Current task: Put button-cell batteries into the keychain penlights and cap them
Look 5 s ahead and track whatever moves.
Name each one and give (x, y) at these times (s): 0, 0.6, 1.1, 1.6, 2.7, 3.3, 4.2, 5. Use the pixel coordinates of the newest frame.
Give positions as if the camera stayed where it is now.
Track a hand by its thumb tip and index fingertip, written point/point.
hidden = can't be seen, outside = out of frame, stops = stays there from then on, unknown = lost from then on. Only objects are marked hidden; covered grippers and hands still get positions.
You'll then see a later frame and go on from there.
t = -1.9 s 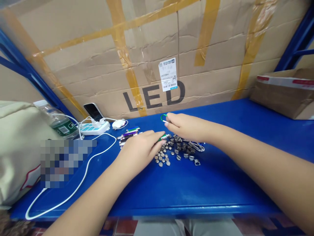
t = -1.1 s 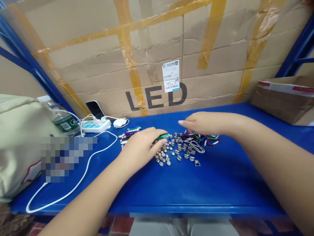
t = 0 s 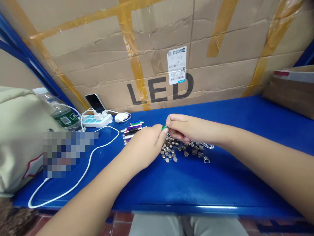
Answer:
green penlight: (163, 129) (161, 124) (160, 130) (162, 137) (156, 143) (155, 142) (133, 114) (138, 125)
left hand: (167, 129)/(162, 140) (168, 124)/(168, 129) (168, 129)/(169, 129) (169, 135)/(170, 138) (163, 145)/(164, 148) (162, 144)/(164, 145) (143, 116)/(145, 114) (139, 131)/(141, 128)
right hand: (165, 122)/(173, 132) (166, 119)/(170, 123) (167, 124)/(171, 127) (193, 148)/(200, 149) (189, 155)/(198, 152) (193, 154)/(197, 154) (189, 156)/(197, 155) (189, 157)/(197, 154)

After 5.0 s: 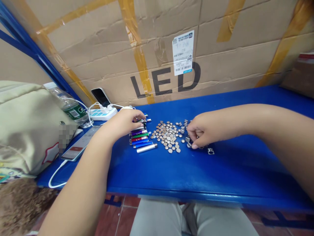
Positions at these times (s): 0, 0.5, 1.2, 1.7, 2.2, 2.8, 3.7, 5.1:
purple penlight: (138, 132) (138, 132) (138, 132) (143, 132) (162, 128) (164, 126) stops
silver button-cell battery: hidden hidden hidden hidden (178, 150) (171, 121) (171, 123) (170, 125)
left hand: (143, 123)/(145, 120) (143, 126)/(144, 123) (139, 126)/(137, 128) (145, 133)/(145, 133) (168, 131)/(167, 130) (169, 129)/(168, 128) stops
right hand: (192, 148)/(201, 146) (191, 147)/(201, 145) (185, 142)/(192, 141) (179, 141)/(184, 141) (182, 152)/(179, 152) (171, 127)/(173, 120) (174, 128)/(175, 123) (171, 129)/(177, 124)

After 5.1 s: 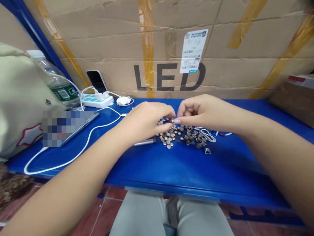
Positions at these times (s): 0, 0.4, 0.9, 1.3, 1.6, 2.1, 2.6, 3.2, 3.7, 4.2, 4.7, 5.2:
purple penlight: (166, 121) (165, 117) (165, 119) (165, 119) (165, 119) (164, 118) (162, 116) (163, 116) (162, 118) (163, 118) stops
silver button-cell battery: hidden hidden hidden (172, 123) (172, 114) (168, 116) hidden hidden hidden hidden hidden hidden
silver button-cell battery: hidden hidden hidden hidden hidden hidden hidden (166, 132) (169, 114) (167, 116) (167, 115) hidden
silver penlight end cap: hidden hidden hidden hidden hidden hidden hidden hidden hidden hidden (185, 136) (178, 111)
left hand: (170, 124)/(171, 122) (167, 120)/(167, 117) (167, 121)/(167, 119) (167, 121)/(168, 119) (166, 122)/(166, 120) (166, 121)/(166, 120) (164, 118)/(164, 116) (163, 120)/(164, 118) (165, 121)/(165, 118) (166, 121)/(165, 118) (167, 121)/(165, 118) (169, 120)/(170, 119)
right hand: (173, 124)/(179, 121) (182, 121)/(181, 121) (173, 124)/(173, 126) (173, 124)/(175, 128) (173, 115)/(173, 116) (169, 116)/(171, 116) (171, 135)/(170, 134) (170, 135)/(167, 137) (172, 117)/(171, 115) (174, 114)/(174, 112) (187, 138)/(187, 138) (178, 112)/(179, 113)

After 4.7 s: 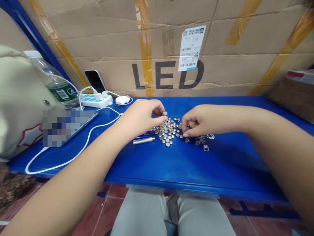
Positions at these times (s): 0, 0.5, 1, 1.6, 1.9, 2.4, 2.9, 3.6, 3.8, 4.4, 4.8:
purple penlight: (161, 115) (164, 115) (163, 113) (163, 108) (161, 109) (168, 108) (160, 104) (162, 106) (162, 105) (160, 106) (162, 106)
silver penlight end cap: (184, 134) (176, 109) (171, 111) (173, 105) (172, 104) (175, 107) (173, 101) (174, 102) (174, 101) (172, 103) (172, 104)
left hand: (166, 119)/(163, 116) (168, 118)/(168, 117) (171, 116)/(170, 114) (168, 110)/(172, 108) (170, 109)/(172, 106) (170, 109)/(176, 106) (172, 105)/(174, 103) (173, 106)/(174, 102) (170, 105)/(174, 100) (171, 106)/(172, 102) (169, 107)/(173, 104)
right hand: (185, 135)/(186, 135) (176, 110)/(178, 110) (173, 109)/(176, 111) (173, 105)/(179, 115) (172, 104)/(179, 115) (173, 102)/(183, 110) (172, 102)/(179, 115) (174, 100)/(180, 108) (173, 95)/(178, 109) (178, 103)/(181, 106) (172, 104)/(175, 113)

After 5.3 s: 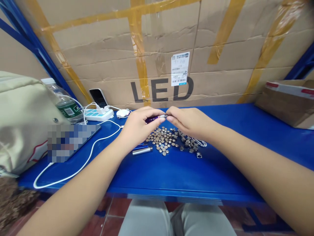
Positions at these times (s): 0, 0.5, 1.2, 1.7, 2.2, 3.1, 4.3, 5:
left hand: (164, 119)/(165, 116) (162, 121)/(167, 119) (164, 122)/(166, 118) (167, 123)/(167, 122) (166, 119)/(168, 117) (165, 124)/(169, 122) (165, 122)/(167, 118) (168, 122)/(168, 119)
right hand: (167, 117)/(170, 121) (164, 118)/(169, 128) (166, 117)/(172, 127) (166, 120)/(174, 126) (167, 113)/(176, 125) (168, 121)/(173, 130) (166, 116)/(172, 125) (170, 120)/(176, 124)

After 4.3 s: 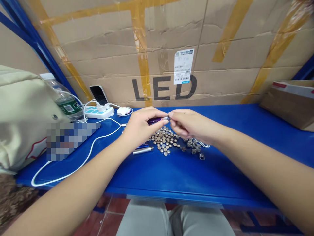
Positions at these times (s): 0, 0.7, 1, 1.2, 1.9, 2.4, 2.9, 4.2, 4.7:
purple penlight: (158, 120) (160, 119) (157, 121) (161, 121) (157, 120) (160, 120) (159, 121) (162, 118) (164, 118)
left hand: (168, 121)/(170, 117) (171, 121)/(170, 118) (168, 122)/(170, 120) (166, 122)/(171, 120) (167, 120)/(169, 117) (168, 122)/(171, 119) (167, 122)/(170, 119) (169, 122)/(170, 111) (170, 123)/(171, 112)
right hand: (168, 114)/(175, 124) (172, 119)/(179, 124) (169, 119)/(178, 127) (170, 119)/(176, 126) (169, 119)/(176, 125) (170, 118)/(179, 129) (169, 119)/(176, 125) (184, 128)/(193, 130) (186, 137)/(194, 141)

